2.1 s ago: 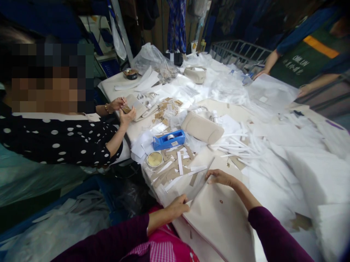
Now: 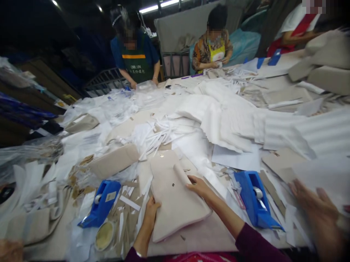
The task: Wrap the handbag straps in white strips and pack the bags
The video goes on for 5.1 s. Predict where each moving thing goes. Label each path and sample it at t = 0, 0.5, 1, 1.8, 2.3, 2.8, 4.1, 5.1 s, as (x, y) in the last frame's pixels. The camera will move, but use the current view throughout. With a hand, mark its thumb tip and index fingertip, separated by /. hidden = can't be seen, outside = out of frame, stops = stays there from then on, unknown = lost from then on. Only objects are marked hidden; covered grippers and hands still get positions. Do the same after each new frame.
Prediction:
right hand: (186, 186)/(183, 178) (187, 184)/(184, 178) (178, 171)/(180, 174) (178, 171)/(181, 174) (179, 173)/(185, 176) (174, 177)/(168, 169) (166, 175)/(167, 176) (232, 163)/(227, 164)

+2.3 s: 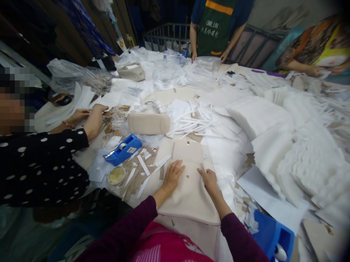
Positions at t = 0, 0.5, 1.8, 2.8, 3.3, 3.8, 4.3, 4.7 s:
left hand: (175, 174)/(185, 167) (187, 184)/(191, 174) (187, 185)/(191, 173) (186, 178)/(193, 173) (188, 180)/(192, 173) stops
right hand: (199, 169)/(203, 175) (195, 171)/(193, 160) (185, 163)/(184, 163) (268, 200)/(259, 196) (262, 189)/(259, 181) (264, 173)/(258, 169) (274, 160)/(268, 157) (264, 189)/(261, 177)

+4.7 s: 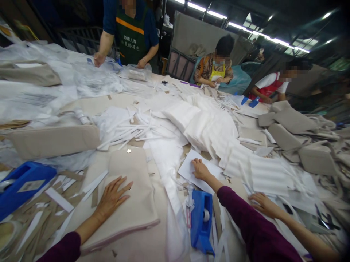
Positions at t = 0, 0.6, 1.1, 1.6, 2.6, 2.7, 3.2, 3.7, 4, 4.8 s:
translucent white tissue sheet: hidden (197, 173) (198, 171) (178, 177) (124, 195) (125, 194) (119, 198) (127, 193) stops
left hand: (127, 196)/(131, 184) (128, 196)/(131, 185) (127, 196)/(131, 185) (126, 200)/(130, 187) (103, 188)/(97, 176) (104, 189)/(98, 176) (99, 187)/(99, 173) (121, 180)/(122, 178) (122, 181)/(120, 178) (121, 178)/(118, 179)
right hand: (195, 173)/(192, 165) (199, 165)/(196, 165) (203, 160)/(200, 161) unknown

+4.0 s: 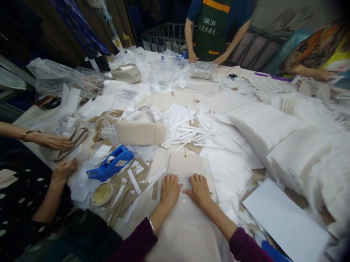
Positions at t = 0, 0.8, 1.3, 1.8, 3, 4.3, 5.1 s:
beige handbag with flap and gold clasp: (186, 211) (186, 211) (186, 211) (186, 211) (186, 211) (188, 210) (186, 240)
translucent white tissue sheet: (185, 200) (185, 201) (185, 200) (186, 197) (186, 201) (187, 203) (185, 226)
left hand: (180, 185)/(178, 181) (181, 184)/(177, 182) (175, 182)/(176, 180) (181, 185)/(180, 180) (181, 186)/(176, 179) (187, 195)/(188, 184) (184, 197)/(188, 188)
right hand: (185, 188)/(191, 182) (187, 187)/(190, 183) (191, 185)/(189, 184) (193, 179)/(192, 180) (186, 181)/(187, 185) (186, 156)/(188, 152) (188, 210)/(186, 206)

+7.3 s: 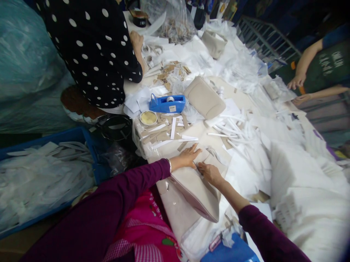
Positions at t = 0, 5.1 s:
beige handbag with flap and gold clasp: (198, 186) (173, 181)
left hand: (194, 170)/(201, 152) (168, 151)/(167, 162)
right hand: (202, 170)/(200, 171) (207, 183)/(206, 177)

